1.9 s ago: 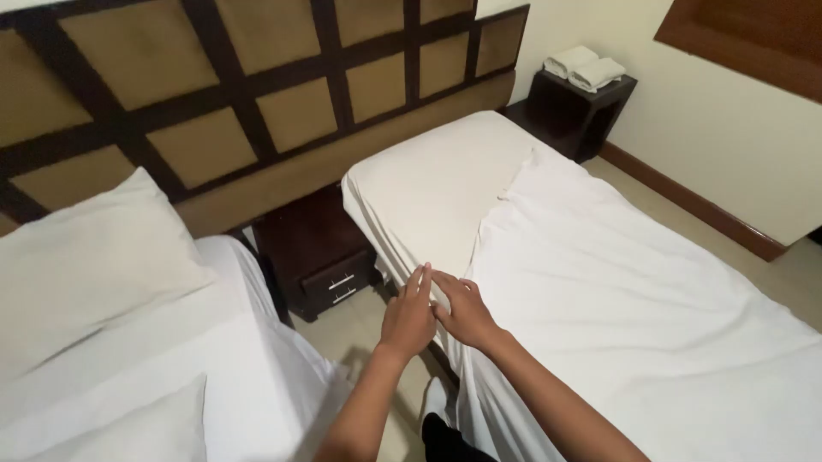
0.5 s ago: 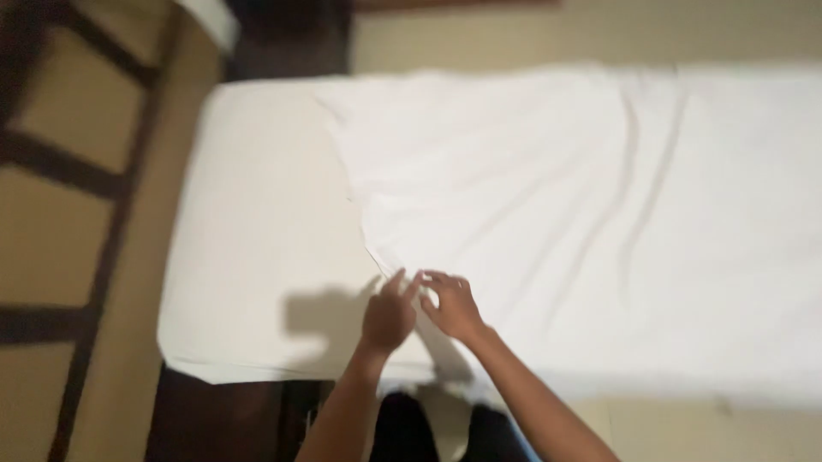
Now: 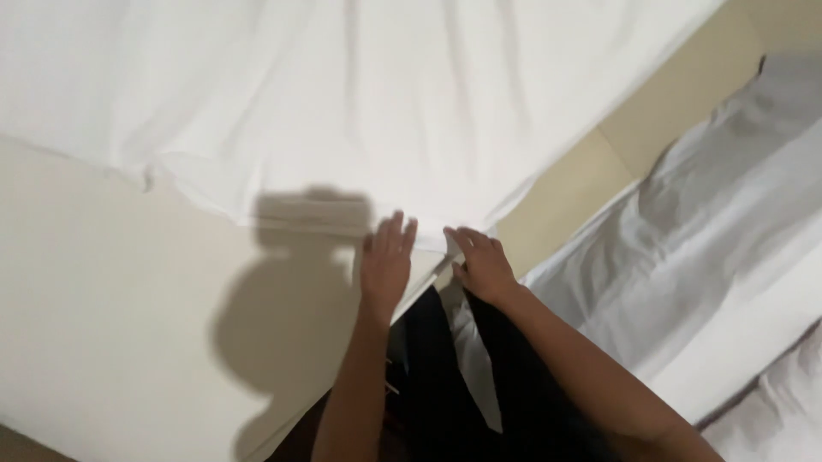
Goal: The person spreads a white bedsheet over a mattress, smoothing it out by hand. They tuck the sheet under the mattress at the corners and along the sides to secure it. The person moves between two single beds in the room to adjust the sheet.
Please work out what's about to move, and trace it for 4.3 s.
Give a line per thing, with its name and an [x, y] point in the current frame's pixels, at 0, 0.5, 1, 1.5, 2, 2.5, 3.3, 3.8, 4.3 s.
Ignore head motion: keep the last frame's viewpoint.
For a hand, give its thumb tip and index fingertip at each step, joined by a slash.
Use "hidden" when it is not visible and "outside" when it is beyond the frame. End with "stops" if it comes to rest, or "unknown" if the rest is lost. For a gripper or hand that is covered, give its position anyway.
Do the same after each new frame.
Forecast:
white bedsheet: [385, 103] [364, 120] [376, 182] [370, 188] [359, 212] [267, 254] outside stops
left hand: [396, 251]/[409, 220] [404, 322]/[409, 315] [367, 435]/[379, 436] outside outside outside [452, 384]/[441, 355] outside outside
right hand: [455, 267]/[448, 228] [460, 318]/[455, 283] [410, 390]/[411, 353] [412, 347]/[404, 327] outside outside [492, 396]/[482, 350] outside outside

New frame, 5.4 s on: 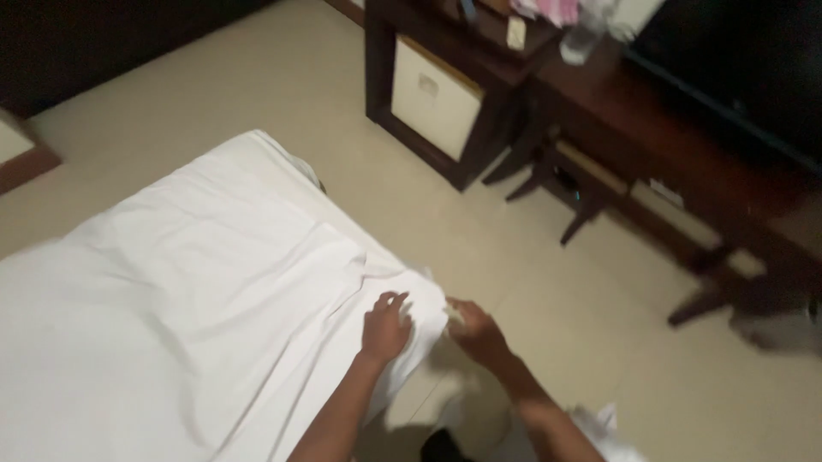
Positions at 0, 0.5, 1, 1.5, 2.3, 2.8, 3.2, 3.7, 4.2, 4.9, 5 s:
white bedsheet: [193, 327] [193, 327] [250, 260] [246, 217] [283, 50] outside outside [241, 35] [262, 64] [280, 54] [274, 57]
left hand: [409, 319]/[406, 293] [403, 275]/[380, 270] [362, 267]/[356, 273] [407, 201]/[394, 200] [349, 49]/[340, 44] outside [265, 20]/[258, 15] [302, 66]/[299, 71] [335, 92]/[327, 95] [330, 84]/[330, 97] [340, 99]/[339, 105]
right hand: [450, 325]/[448, 302] [459, 257]/[444, 240] [456, 185]/[442, 178] [409, 162]/[382, 152] [274, 39]/[270, 46] [261, 16]/outside [254, 6]/[251, 4] [262, 19]/[252, 22] [277, 41]/[282, 52] [303, 41]/[309, 48] [303, 40]/[309, 47]

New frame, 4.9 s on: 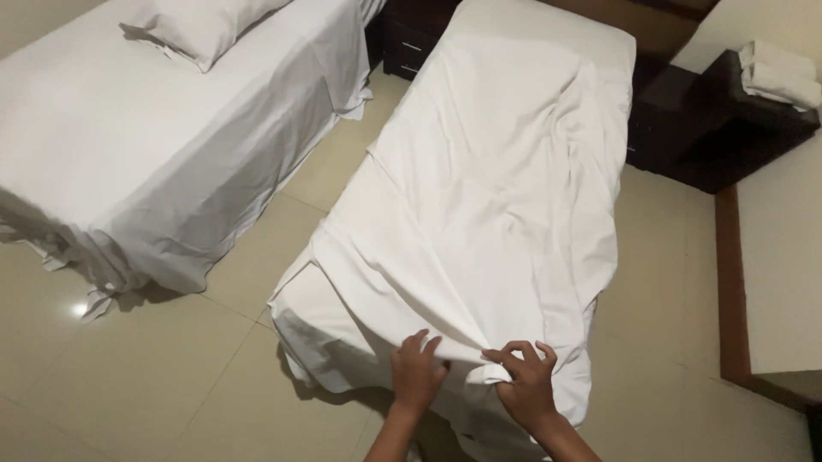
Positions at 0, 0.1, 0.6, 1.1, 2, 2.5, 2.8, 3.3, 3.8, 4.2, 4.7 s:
white bedsheet: [475, 225] [479, 221] [480, 218] [466, 218] [506, 233] [558, 272] [554, 275] [554, 314] [417, 193] stops
left hand: [450, 366]/[437, 332] [429, 353]/[425, 336] [424, 334]/[422, 328] [427, 350]/[423, 348] [435, 373]/[436, 364] outside outside outside outside outside outside
right hand: [503, 374]/[485, 351] [502, 371]/[484, 348] [461, 385]/[455, 329] [432, 368]/[433, 344] [539, 398]/[534, 384] outside/[536, 447] outside outside outside outside outside

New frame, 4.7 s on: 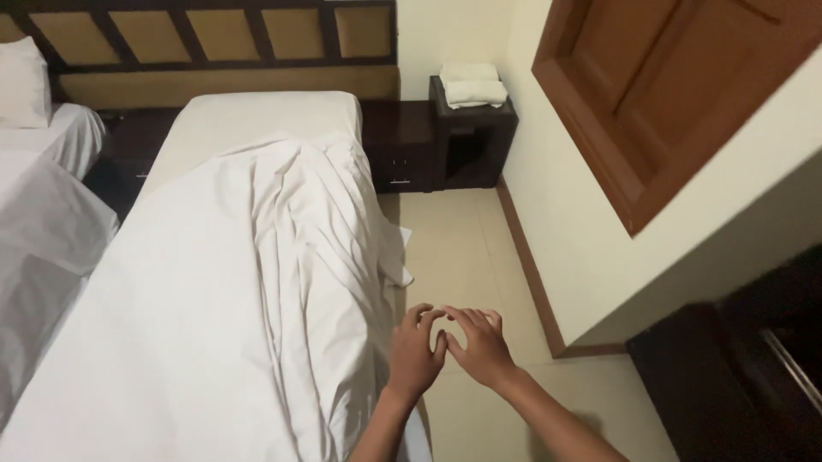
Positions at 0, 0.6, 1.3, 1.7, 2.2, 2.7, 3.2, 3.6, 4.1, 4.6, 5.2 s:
white bedsheet: [218, 314] [218, 314] [218, 314] [218, 314] [218, 314] [218, 314] [286, 179] [289, 178] [274, 134] [263, 100] [235, 84]
left hand: [443, 333]/[440, 311] [478, 181]/[475, 165] [434, 108]/[422, 89] [390, 84]/[379, 68] [348, 104]/[331, 95] [349, 139]/[336, 140] [351, 152]/[339, 153] [348, 155]/[344, 155] [334, 95]/[330, 93] [271, 58]/[265, 55] [289, 89]/[275, 83]
right hand: [448, 339]/[445, 312] [480, 188]/[476, 168] [433, 107]/[424, 88] [395, 86]/[383, 71] [350, 102]/[334, 95] [351, 125]/[335, 127] [352, 134]/[342, 137] [347, 131]/[345, 132] [345, 114]/[337, 112] [281, 43]/[275, 39] [299, 68]/[290, 57]

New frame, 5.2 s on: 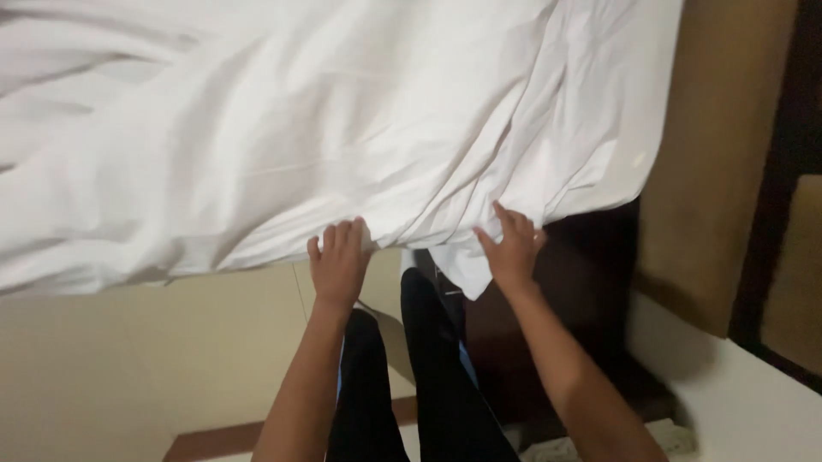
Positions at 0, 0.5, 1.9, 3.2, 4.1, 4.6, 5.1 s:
white bedsheet: [283, 135] [257, 182] outside stops
left hand: [369, 248]/[356, 217] [373, 293]/[372, 293] outside outside unknown
right hand: [476, 233]/[498, 200] [546, 235]/[539, 235] outside outside outside outside outside

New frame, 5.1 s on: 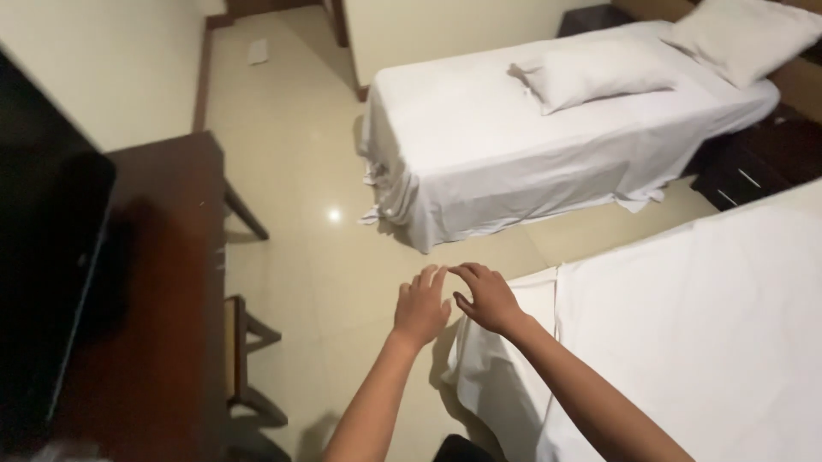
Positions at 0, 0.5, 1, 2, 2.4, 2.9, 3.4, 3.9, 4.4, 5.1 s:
left hand: [448, 305]/[443, 266] [449, 170]/[457, 141] [488, 137]/[500, 113] [565, 102]/[616, 64] [605, 35]/outside [596, 33]/outside [553, 44]/outside [547, 40]/outside [665, 19]/outside [766, 49]/[805, 21]
right hand: [455, 296]/[449, 268] [463, 163]/[464, 139] [494, 131]/[502, 112] [605, 118]/[634, 82] [659, 41]/outside [635, 30]/outside [568, 32]/outside [565, 33]/outside [672, 15]/outside [789, 51]/outside

